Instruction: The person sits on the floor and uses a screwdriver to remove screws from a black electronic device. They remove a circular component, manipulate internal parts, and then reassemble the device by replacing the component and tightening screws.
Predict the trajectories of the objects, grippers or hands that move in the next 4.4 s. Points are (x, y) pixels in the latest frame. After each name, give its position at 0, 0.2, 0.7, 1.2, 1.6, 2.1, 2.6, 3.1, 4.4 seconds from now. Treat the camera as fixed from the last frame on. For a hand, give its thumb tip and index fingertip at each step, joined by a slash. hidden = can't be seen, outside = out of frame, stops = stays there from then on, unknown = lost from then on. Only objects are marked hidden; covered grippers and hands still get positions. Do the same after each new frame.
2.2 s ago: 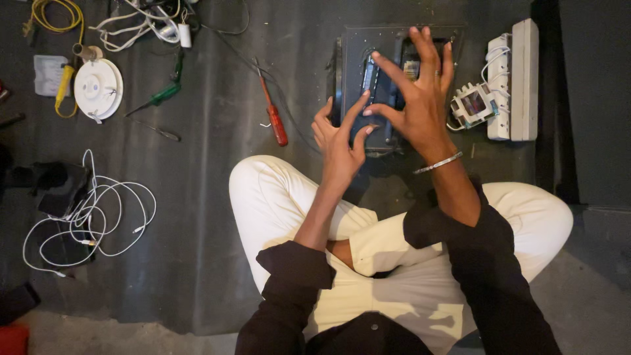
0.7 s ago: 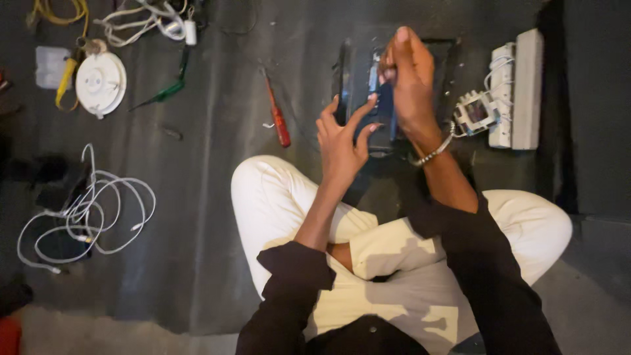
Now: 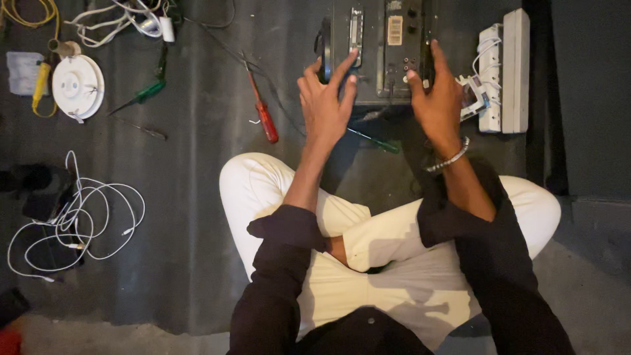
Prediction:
black speaker box: (379, 55) (381, 58) (367, 66) (370, 75) (371, 74) (370, 73) (371, 70) (368, 67) (367, 63)
green-handled screwdriver: (383, 144) (383, 144) (383, 144) (383, 144) (354, 137) (332, 153) (334, 154) (343, 172) (358, 62)
left hand: (353, 80)/(353, 55) (352, 81)/(354, 54) (339, 82)/(339, 62) (328, 82)/(312, 59) (304, 76)/(307, 65) (301, 76)/(306, 66) (318, 78)/(310, 68) (327, 80)/(315, 57) (339, 88)/(347, 69)
right hand: (410, 75)/(437, 43) (409, 82)/(438, 53) (394, 79)/(413, 55) (375, 176)/(376, 162) (372, 150)/(371, 149) (348, 163)/(341, 150) (351, 156)/(352, 156) (358, 186)/(356, 185) (353, 81)/(358, 74)

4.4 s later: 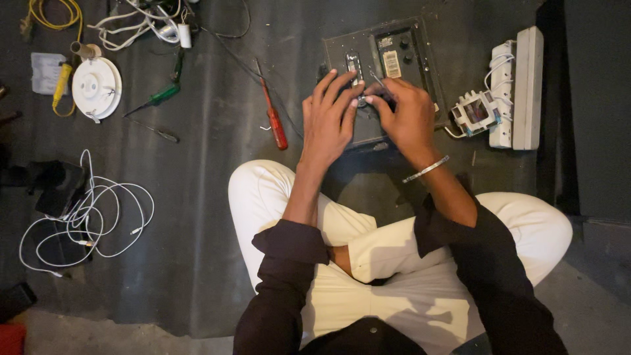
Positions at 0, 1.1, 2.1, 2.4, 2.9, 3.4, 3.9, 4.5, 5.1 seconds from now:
green-handled screwdriver: (383, 86) (383, 88) (375, 109) (373, 110) (395, 101) (390, 87) (415, 59) (388, 76) (377, 86)
left hand: (353, 104)/(362, 85) (355, 112)/(363, 86) (354, 109)/(358, 82) (353, 107)/(359, 80) (357, 113)/(356, 93) stops
right hand: (368, 98)/(373, 91) (371, 97)/(376, 87) (373, 109)/(363, 100) (377, 110)/(362, 97) (377, 102)/(388, 73) (385, 91)/(383, 71) (406, 63)/(423, 42) (388, 80)/(392, 48) (381, 88)/(389, 52)

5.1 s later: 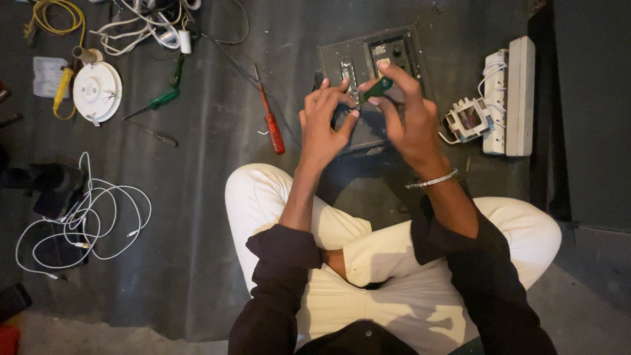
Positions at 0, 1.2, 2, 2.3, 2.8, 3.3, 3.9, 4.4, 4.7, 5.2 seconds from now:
green-handled screwdriver: (375, 91) (362, 92) (365, 87) (364, 86) (368, 91) (367, 89) (367, 86) (365, 85) stops
right hand: (378, 96)/(386, 62) (359, 99)/(363, 70) (373, 92)/(372, 70) (360, 97)/(367, 73) (359, 96)/(370, 75) (363, 96)/(366, 71) (370, 92)/(367, 68) (371, 95)/(368, 73) (363, 94)/(364, 73) (366, 96)/(364, 79)

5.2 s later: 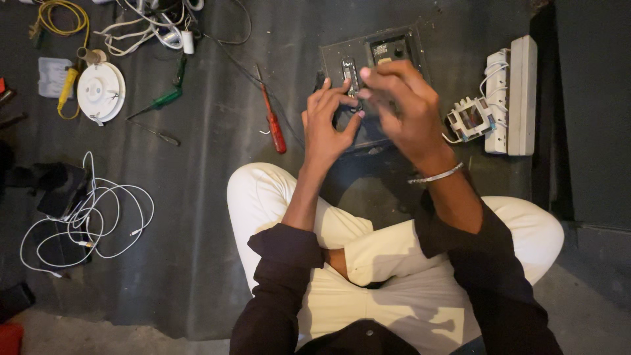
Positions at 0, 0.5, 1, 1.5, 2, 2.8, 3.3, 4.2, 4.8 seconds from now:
green-handled screwdriver: (365, 87) (365, 84) (361, 84) (359, 86) (363, 92) (359, 87) (360, 91) (355, 91) (407, 71)
left hand: (362, 117)/(354, 106) (361, 116)/(354, 105) (358, 115)/(352, 101) (360, 116)/(355, 101) (360, 114)/(353, 99) (360, 117)/(355, 101) (359, 117)/(356, 99) (359, 115)/(355, 99) (371, 164)/(363, 99)
right hand: (369, 95)/(367, 77) (370, 91)/(369, 74) (361, 93)/(367, 76) (366, 94)/(365, 77) (360, 97)/(368, 81) (371, 93)/(364, 79) (365, 93)/(365, 77) (367, 95)/(356, 77) (408, 60)/(414, 36)

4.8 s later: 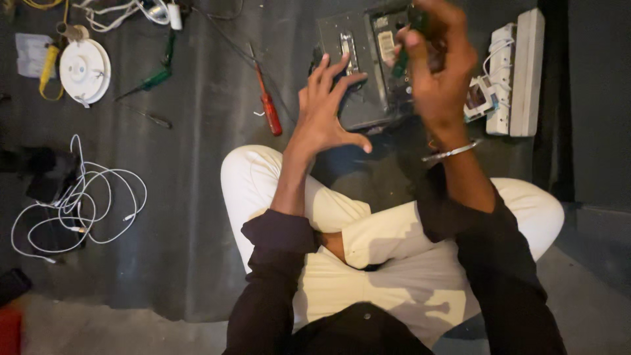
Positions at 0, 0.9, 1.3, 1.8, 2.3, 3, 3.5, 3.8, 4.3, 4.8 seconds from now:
black speaker box: (376, 64) (375, 74) (374, 76) (380, 77) (378, 73) (375, 60) (379, 64) (376, 72) (376, 81) (378, 81)
green-handled screwdriver: (407, 47) (395, 85) (401, 89) (410, 87) (418, 71) (388, 90) (392, 93) (405, 89) (399, 92) (382, 98)
left hand: (368, 149)/(360, 79) (369, 133)/(373, 106) (393, 157)/(401, 148) (384, 160)/(393, 150) (386, 120)/(394, 113) (311, 62)/(315, 64) (321, 63)/(324, 64) (320, 72)/(313, 74) (315, 77)/(310, 79) (317, 70)/(313, 72)
right hand: (408, 35)/(415, 8) (394, 120)/(391, 72) (402, 118)/(390, 71) (408, 117)/(396, 70) (395, 87)/(410, 56) (368, 123)/(376, 67) (377, 124)/(376, 70) (399, 128)/(387, 75) (376, 116)/(384, 72) (364, 117)/(367, 81)

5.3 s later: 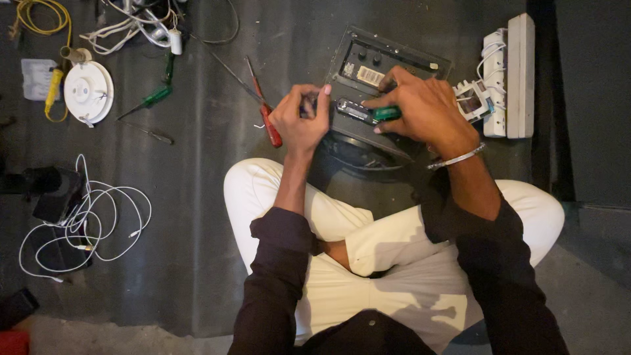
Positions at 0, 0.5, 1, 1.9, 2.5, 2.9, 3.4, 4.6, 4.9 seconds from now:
green-handled screwdriver: (384, 114) (388, 97) (361, 113) (357, 116) (362, 112) (362, 111) (362, 111) (362, 109) (366, 109)
left hand: (326, 86)/(317, 92) (337, 94)/(335, 82) (327, 95)/(325, 85) (321, 104)/(333, 94) (320, 103)/(327, 96) (320, 106)/(327, 95) (318, 105)/(332, 97) (338, 113)/(333, 98) (341, 115)/(334, 96)
right hand: (379, 134)/(367, 107) (367, 119)/(369, 87) (355, 117)/(347, 98) (356, 123)/(344, 107) (347, 126)/(343, 100) (350, 127)/(344, 99) (351, 128)/(344, 101) (349, 124)/(343, 98) (351, 122)/(345, 102)

